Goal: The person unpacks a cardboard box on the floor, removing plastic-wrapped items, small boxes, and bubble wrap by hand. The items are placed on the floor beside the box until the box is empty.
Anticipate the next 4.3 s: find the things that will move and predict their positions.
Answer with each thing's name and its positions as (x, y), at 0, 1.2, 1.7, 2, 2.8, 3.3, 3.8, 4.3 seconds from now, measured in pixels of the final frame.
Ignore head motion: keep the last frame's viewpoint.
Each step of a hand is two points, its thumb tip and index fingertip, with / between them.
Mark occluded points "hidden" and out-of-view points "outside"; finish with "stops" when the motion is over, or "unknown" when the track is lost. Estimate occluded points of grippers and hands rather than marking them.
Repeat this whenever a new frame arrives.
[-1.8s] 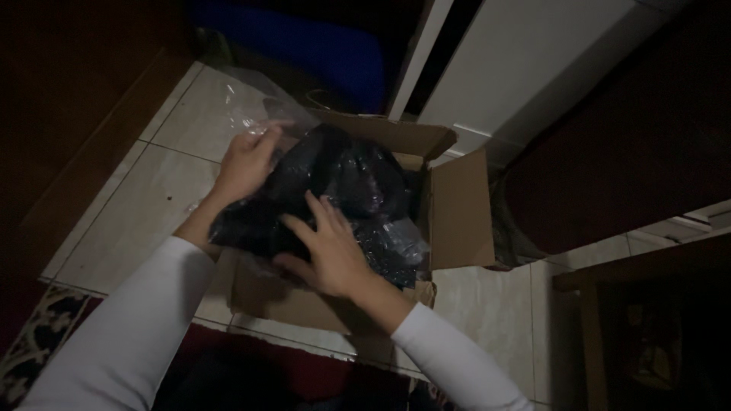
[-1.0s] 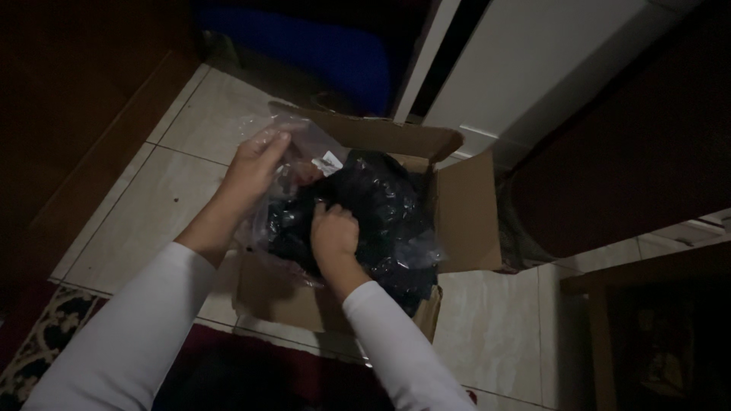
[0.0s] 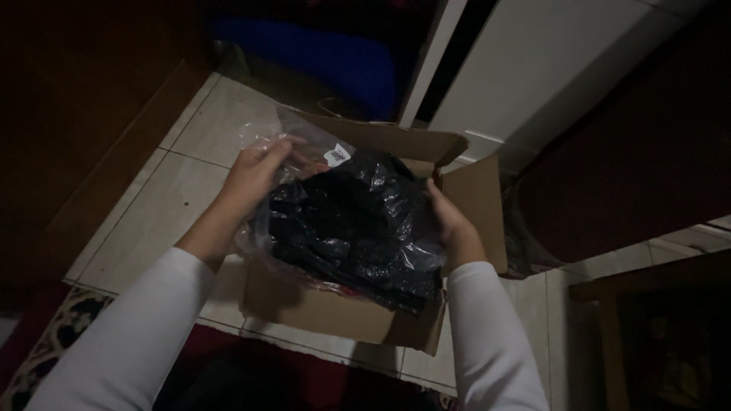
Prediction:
clear plastic bag with black bubble wrap: (345, 219) (347, 218) (337, 216) (338, 219) (311, 206) (293, 196) (299, 212) (315, 209)
left hand: (286, 143)/(302, 145) (289, 138)/(305, 136) (290, 138)/(307, 132) (288, 137)/(306, 134) (227, 113)/(237, 108) (200, 98)/(207, 90) (214, 103)/(228, 99) (257, 136)/(246, 110)
right hand: (430, 178)/(414, 193) (425, 196)/(450, 154) (322, 235)/(296, 199) (311, 253)/(292, 218) (359, 231)/(343, 207) (306, 220)/(309, 196) (379, 230)/(390, 215) (435, 235)/(473, 222)

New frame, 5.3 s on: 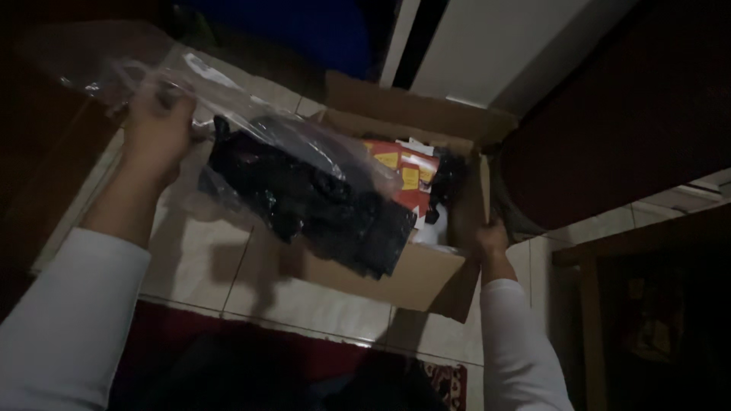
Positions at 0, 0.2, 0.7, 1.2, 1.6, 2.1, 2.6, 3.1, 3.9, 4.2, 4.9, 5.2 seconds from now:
clear plastic bag with black bubble wrap: (280, 177) (288, 168) (297, 170) (311, 174) (319, 168) (328, 172) (324, 172) (312, 168) (333, 167) (338, 171) (326, 168) (326, 166)
black plastic wrapper with white label: (448, 183) (448, 183) (441, 188) (440, 184) (456, 182) (507, 149) (376, 135) (307, 155) hidden hidden hidden hidden
left hand: (192, 98)/(176, 74) (195, 99)/(174, 79) (218, 108)/(210, 101) (240, 108)/(246, 103) (244, 100)/(251, 94) (256, 89)/(263, 92) (262, 85)/(270, 84) (232, 82)/(237, 81) (271, 93)/(290, 82) (276, 99)/(299, 88) (258, 91)/(251, 78) (252, 84)/(253, 76)
right hand: (479, 218)/(492, 210) (467, 217)/(486, 215) (437, 201)/(451, 173) (429, 196)/(436, 175) (464, 175)/(469, 164) (556, 138)/(572, 132) (419, 145)/(425, 140) (348, 179)/(334, 165) (280, 186)/(260, 169) (282, 172)/(266, 160) (403, 209)/(423, 161) (397, 252)/(436, 193)

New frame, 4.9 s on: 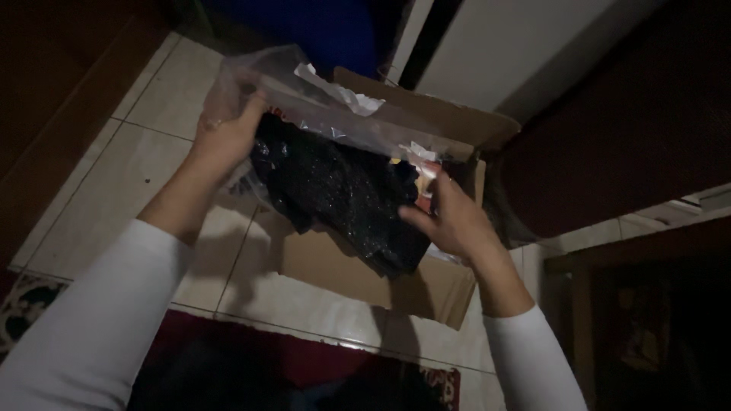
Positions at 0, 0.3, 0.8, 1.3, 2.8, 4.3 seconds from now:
clear plastic bag with black bubble wrap: (329, 171) (328, 169) (328, 175) (323, 181) (298, 165) (322, 161)
left hand: (261, 92)/(254, 77) (255, 84)/(255, 75) (245, 86)/(240, 82) (245, 108)/(201, 82) (361, 209)/(383, 177) (351, 239)/(352, 211)
right hand: (406, 215)/(426, 167) (396, 257)/(436, 198) (412, 206)/(419, 192) (421, 180)/(412, 176) (417, 203)/(417, 188) (444, 187)/(437, 188)

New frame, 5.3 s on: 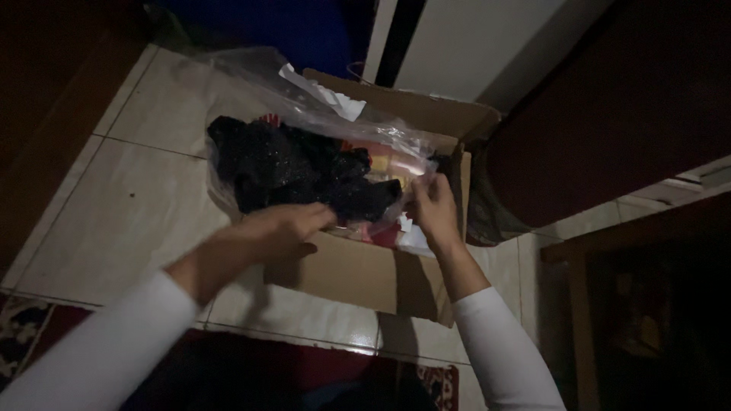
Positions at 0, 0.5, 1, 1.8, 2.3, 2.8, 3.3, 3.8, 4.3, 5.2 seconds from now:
clear plastic bag with black bubble wrap: (306, 160) (309, 156) (294, 146) (261, 124) (266, 113) (270, 114) (273, 134) (263, 135) (274, 121) (317, 124)
flattened red carton: (386, 174) (386, 174) (386, 174) (386, 174) (386, 174) (386, 174) (386, 180) (381, 185) (420, 183) (534, 228)
left hand: (316, 251)/(335, 226) (242, 139)/(191, 107) (203, 112)/(195, 110) (136, 111)/(136, 96) (133, 106)/(133, 89) (126, 113)/(129, 100) (142, 121)/(148, 109) (128, 127)/(131, 115) (145, 120)/(142, 106) (207, 102)/(219, 98)
right hand: (415, 181)/(418, 181) (401, 192)/(411, 179) (395, 166)/(403, 142) (402, 255)/(404, 226) (401, 260)/(393, 245) (409, 241)/(408, 232) (390, 197)/(416, 189) (410, 199)/(415, 193) (444, 204)/(449, 192) (553, 258)/(558, 243)

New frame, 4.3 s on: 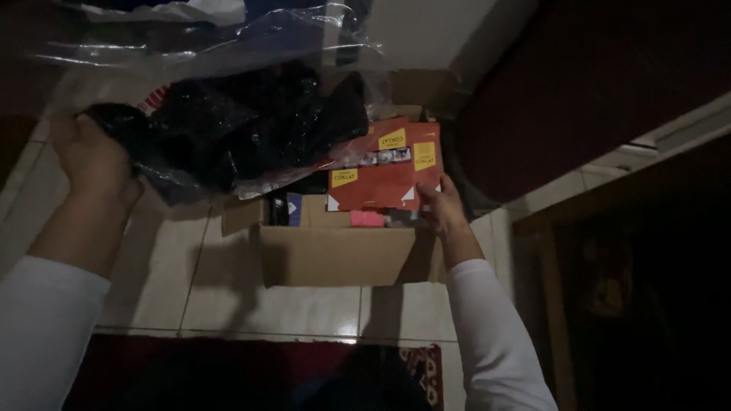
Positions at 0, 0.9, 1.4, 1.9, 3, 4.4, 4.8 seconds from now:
clear plastic bag with black bubble wrap: (234, 114) (281, 114) (308, 134) (356, 142) (349, 135) (243, 126) (249, 125)
flattened red carton: (385, 167) (502, 202) (626, 253) (627, 277) (592, 287) stops
left hand: (89, 122)/(84, 108) (157, 98)/(171, 93) (191, 99)/(217, 99) (245, 100)/(250, 87) (229, 108)/(233, 101) (103, 122)/(109, 111) (109, 120)/(113, 108)
right hand: (422, 187)/(426, 174) (532, 231)/(536, 216) (633, 309)/(623, 292) (628, 315)/(625, 310) (389, 189)/(393, 157) (323, 223)/(324, 194) (338, 219)/(329, 191)

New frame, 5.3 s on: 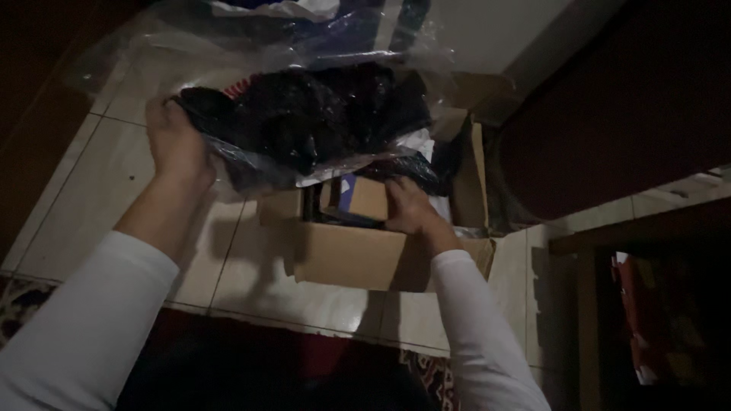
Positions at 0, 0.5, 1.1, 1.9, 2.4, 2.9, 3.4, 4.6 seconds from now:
clear plastic bag with black bubble wrap: (297, 108) (295, 104) (302, 108) (321, 152) (336, 162) (331, 148) (330, 154) (264, 120)
small cardboard box with blue tape: (360, 198) (432, 173) (504, 151) (334, 130) (338, 138) (336, 152) (324, 159) (248, 97)
left hand: (175, 97)/(180, 86) (168, 88)/(171, 73) (182, 91)/(181, 78) (227, 108)/(240, 103) (237, 118)/(251, 112) (235, 119)/(256, 110) (271, 152)/(241, 112) (168, 109)/(138, 84)
right hand: (387, 223)/(386, 181) (446, 211)/(445, 184) (510, 197)/(506, 166) (379, 190)/(376, 112) (351, 175)/(331, 116) (345, 173)/(314, 137) (332, 183)/(307, 150) (419, 213)/(426, 173)

